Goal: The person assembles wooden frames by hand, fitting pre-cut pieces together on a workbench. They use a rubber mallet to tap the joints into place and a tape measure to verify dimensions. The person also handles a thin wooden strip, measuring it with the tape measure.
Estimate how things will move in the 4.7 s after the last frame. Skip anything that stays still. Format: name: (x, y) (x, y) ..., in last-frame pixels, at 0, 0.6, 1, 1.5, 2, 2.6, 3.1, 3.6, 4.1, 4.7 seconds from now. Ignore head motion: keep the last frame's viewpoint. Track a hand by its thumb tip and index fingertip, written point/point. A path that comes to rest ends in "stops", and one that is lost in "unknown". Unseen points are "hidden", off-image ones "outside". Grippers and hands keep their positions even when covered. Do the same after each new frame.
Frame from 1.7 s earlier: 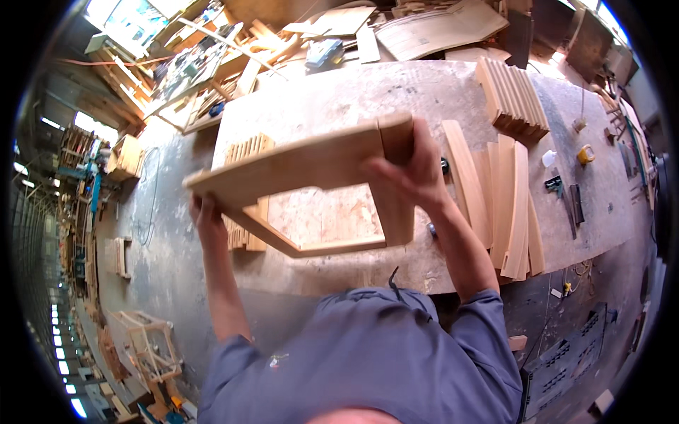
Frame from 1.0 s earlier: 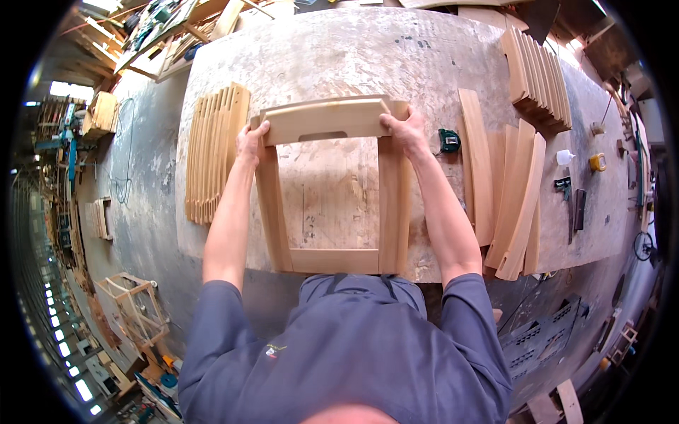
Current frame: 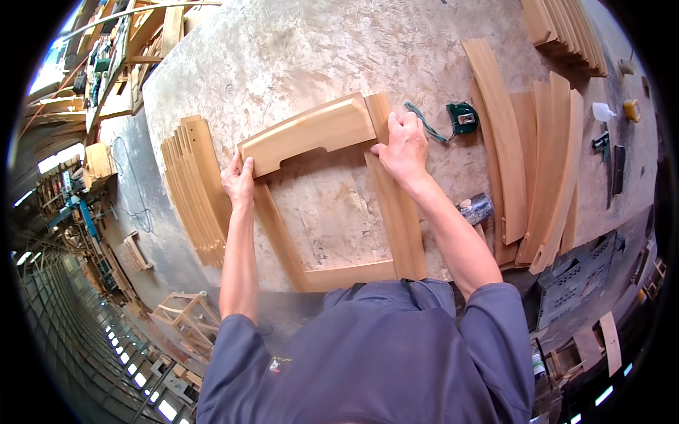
wooden frame: (329, 199) (333, 207) (333, 207) (342, 197) (340, 202) (338, 198) (343, 192) (316, 210) (251, 299) (263, 350)
notched wooden crosspiece: (308, 131) (308, 125) (308, 125) (311, 126) (309, 127) (311, 122) (317, 120) (274, 137) (205, 339) (240, 405)
green tape measure: (463, 118) (462, 114) (445, 199) hidden hidden (465, 160) stops
left hand: (249, 157)/(238, 147) (240, 180)/(229, 176) (277, 219)/(275, 213) (260, 164)/(237, 150) (264, 170)/(242, 136) (259, 155)/(247, 135) (260, 151)/(246, 133) (198, 168)/(184, 152) (87, 235)/(92, 201) (115, 304)/(114, 288)
right hand: (377, 146)/(392, 118) (464, 124)/(453, 98) (450, 192)/(448, 169) (438, 144)/(445, 114) (391, 127)/(368, 84) (380, 116)/(369, 77) (385, 107)/(388, 76) (377, 122)/(396, 87) (307, 372)/(331, 404) (325, 416)/(337, 418)

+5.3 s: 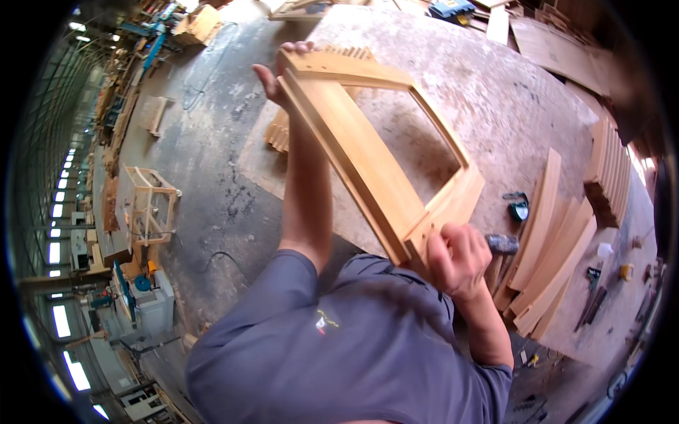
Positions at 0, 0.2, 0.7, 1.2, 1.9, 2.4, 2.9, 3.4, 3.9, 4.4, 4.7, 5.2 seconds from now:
wooden frame: (387, 148) (413, 147) (436, 169) (441, 169) stops
notched wooden crosspiece: (355, 164) (380, 173) (404, 210) (411, 216) stops
green tape measure: (518, 211) (518, 211) (518, 211) (518, 211) (518, 211) (536, 202) (429, 288) (441, 290) (482, 270) (478, 267) stops
left hand: (253, 70)/(294, 50) (283, 91)/(303, 85) (344, 169)/(349, 161) (362, 188)/(356, 175) (366, 194)/(356, 177) (343, 213)/(337, 201) (424, 284)/(426, 276) (379, 237)/(379, 231) (350, 178)/(347, 174) (346, 177)/(345, 175) (344, 175)/(343, 173) (339, 171)/(339, 170)
right hand: (430, 244)/(435, 236) (462, 252)/(464, 223) (436, 263)/(477, 235) (442, 258)/(479, 234) (514, 231)/(523, 216) (531, 209)/(537, 199) (424, 291)/(431, 278) (436, 291)/(442, 282) (476, 273)/(482, 273) (472, 268)/(479, 270) stops

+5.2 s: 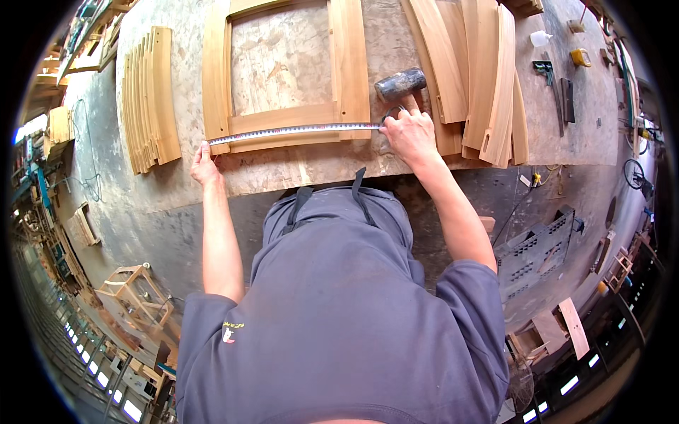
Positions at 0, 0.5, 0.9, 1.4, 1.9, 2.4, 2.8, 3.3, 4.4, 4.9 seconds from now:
wooden frame: (284, 69) (284, 69) (284, 69) (284, 69) (284, 69) (284, 69) (284, 69) (288, 63) outside outside
green tape measure: (389, 126) (392, 118) outside outside outside outside outside (391, 3) stops
rubber mallet with wooden handle: (404, 92) (404, 92) (404, 92) (404, 92) (404, 92) (404, 92) (404, 92) (404, 92) outside hidden
left hand: (203, 143)/(205, 142) (206, 144)/(203, 141) (240, 144)/(209, 131) (238, 149)/(207, 134) (236, 150)/(207, 137) (235, 149)/(207, 136) (235, 145)/(206, 135) (226, 104)/(204, 97) (125, 6)/outside unknown
right hand: (384, 131)/(393, 128) (384, 121)/(392, 118) outside outside outside outside outside (361, 56)/(376, 43) (468, 29)/(471, 24) unknown

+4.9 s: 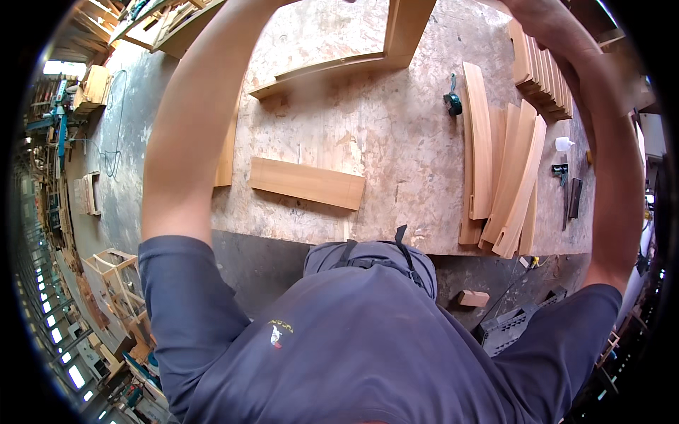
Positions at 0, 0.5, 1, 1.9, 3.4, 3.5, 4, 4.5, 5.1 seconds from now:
wooden frame: (361, 37) (352, 40) (361, 36) (298, 57) (327, 126) (325, 119) (320, 128) (333, 145) (332, 148)
notched wooden crosspiece: (308, 183) (308, 183) (308, 183) (308, 183) (302, 200) (300, 200) (307, 206) stops
rubber mallet with wooden handle: (568, 85) (564, 65) (563, 97) (448, 201) stops
left hand: outside outside outside (272, 2)/outside (269, 125)/(246, 113) (269, 144)/(244, 131) (262, 158)/(245, 147) (267, 182)/(252, 166) (267, 181)/(249, 163)
right hand: outside outside (478, 2)/outside (397, 189)/(399, 180) (359, 234)/(352, 203) (355, 232)/(345, 199) (378, 162)/(389, 161) (384, 203)/(392, 200) (384, 204)/(393, 201)

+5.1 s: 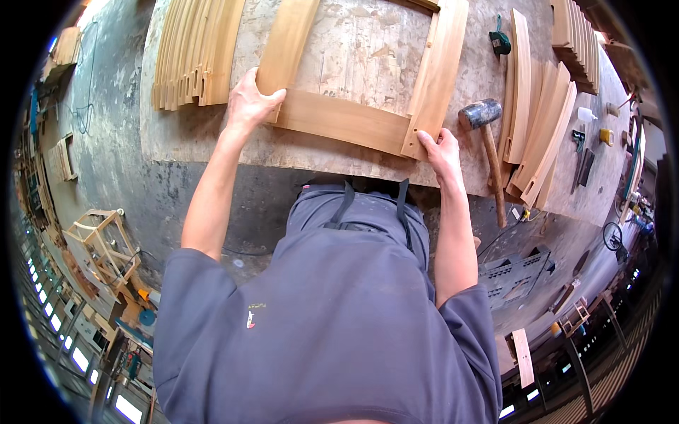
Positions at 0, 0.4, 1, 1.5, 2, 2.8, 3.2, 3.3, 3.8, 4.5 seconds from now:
wooden frame: (364, 61) (365, 66) (358, 69) (362, 70) (361, 73) (363, 72) (360, 61) (362, 52) (365, 44) (366, 46)
left hand: (282, 91)/(257, 70) (285, 93)/(262, 70) (285, 96)/(268, 71) (287, 112)/(268, 80) (287, 115)/(266, 81) (295, 146)/(276, 89) (300, 139)/(276, 86) (301, 139)/(275, 86) (287, 91)/(257, 78) (282, 83)/(256, 75)
right hand: (420, 133)/(426, 132) (425, 134)/(430, 134) (424, 137)/(428, 135) (428, 146)/(431, 140) (414, 145)/(422, 141) (404, 171)/(434, 131) (410, 159)/(435, 124) (409, 160)/(434, 123) (413, 117)/(442, 117) (416, 112)/(442, 116)

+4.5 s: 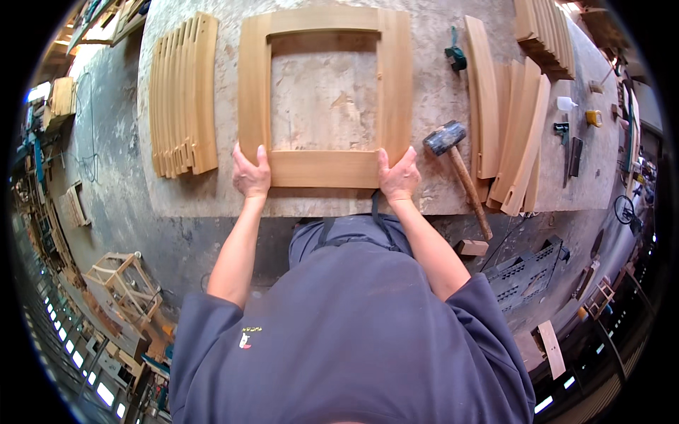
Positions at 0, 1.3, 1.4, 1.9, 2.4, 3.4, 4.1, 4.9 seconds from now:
green tape measure: (456, 58) (456, 58) (456, 58) (456, 58) (456, 58) (431, 143) (425, 175) (423, 167)
left hand: (261, 145)/(237, 141) (241, 145)/(228, 146) (241, 145)/(228, 146) (245, 148)/(234, 144) (251, 153)/(239, 148) (319, 208)/(319, 200) (242, 168)/(239, 166) (236, 163)/(233, 161)
right hand: (383, 149)/(410, 146) (372, 145)/(393, 140) (371, 143)/(392, 138) (375, 146)/(393, 142) (388, 156)/(408, 148) (427, 156)/(421, 131) (420, 177)/(422, 171) (417, 171)/(422, 167)

